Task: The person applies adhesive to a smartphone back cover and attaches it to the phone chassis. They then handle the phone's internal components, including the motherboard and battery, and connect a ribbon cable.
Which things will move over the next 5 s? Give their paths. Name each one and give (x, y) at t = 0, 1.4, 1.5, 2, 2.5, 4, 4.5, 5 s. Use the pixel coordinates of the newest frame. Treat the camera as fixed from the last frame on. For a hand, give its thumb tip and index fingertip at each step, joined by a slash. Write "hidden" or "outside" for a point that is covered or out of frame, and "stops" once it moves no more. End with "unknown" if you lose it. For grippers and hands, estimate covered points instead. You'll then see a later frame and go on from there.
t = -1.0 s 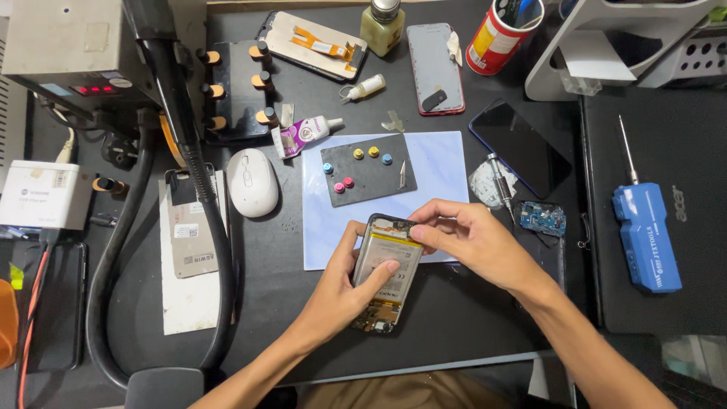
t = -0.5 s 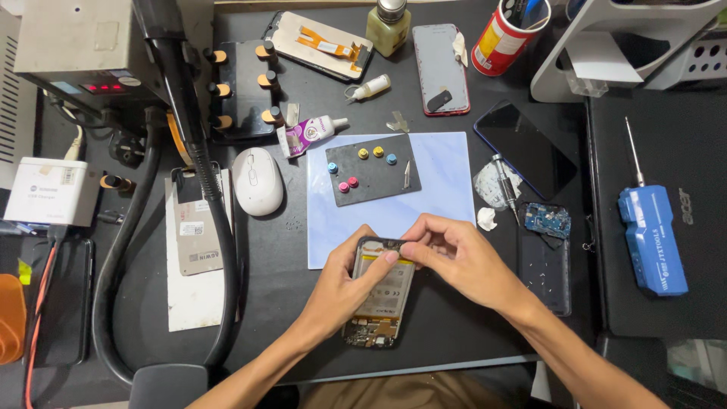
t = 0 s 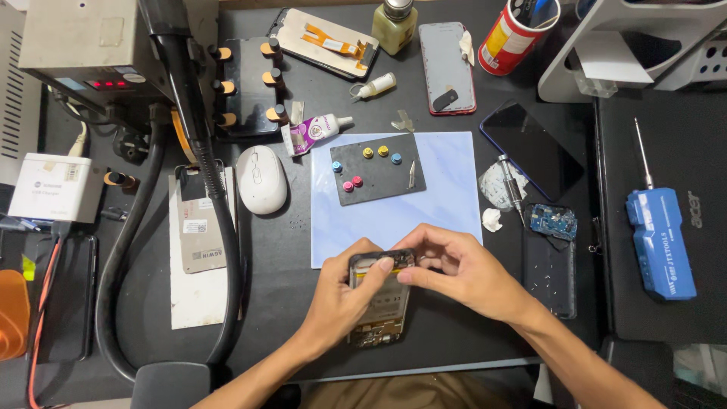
left hand: (387, 264)/(386, 275) (386, 275)/(383, 280) (388, 277)/(382, 283) (392, 283)/(387, 284) (391, 286)/(388, 285) (378, 273)/(372, 278) stops
right hand: (404, 278)/(393, 259) (402, 297)/(394, 274) (403, 296)/(395, 275) (404, 289)/(398, 280) (402, 296)/(398, 283) (399, 293)/(415, 263) (407, 291)/(404, 281) (425, 277)/(410, 252)

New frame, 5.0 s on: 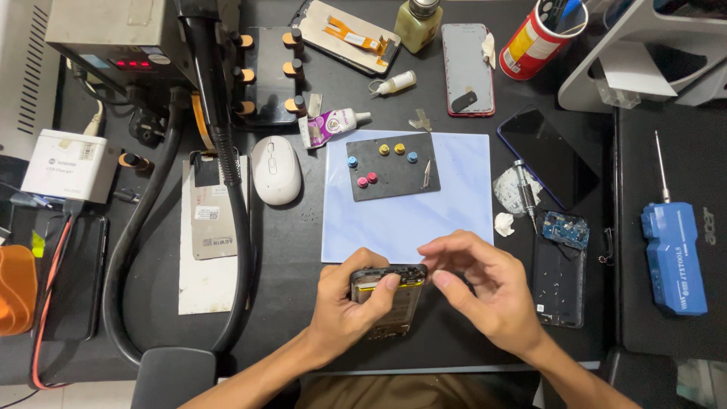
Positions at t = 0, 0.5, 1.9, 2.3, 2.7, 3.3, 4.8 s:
left hand: (394, 278)/(386, 281) (400, 282)/(389, 281) (400, 251)/(393, 261) (400, 251)/(395, 259) (390, 245)/(390, 260) (392, 248)/(394, 262) (402, 270)/(395, 273)
right hand: (439, 280)/(425, 255) (430, 280)/(425, 265) (419, 268)/(418, 247) (418, 269)/(418, 246) (418, 273)/(419, 249) (418, 272)/(420, 252) (417, 286)/(411, 271)

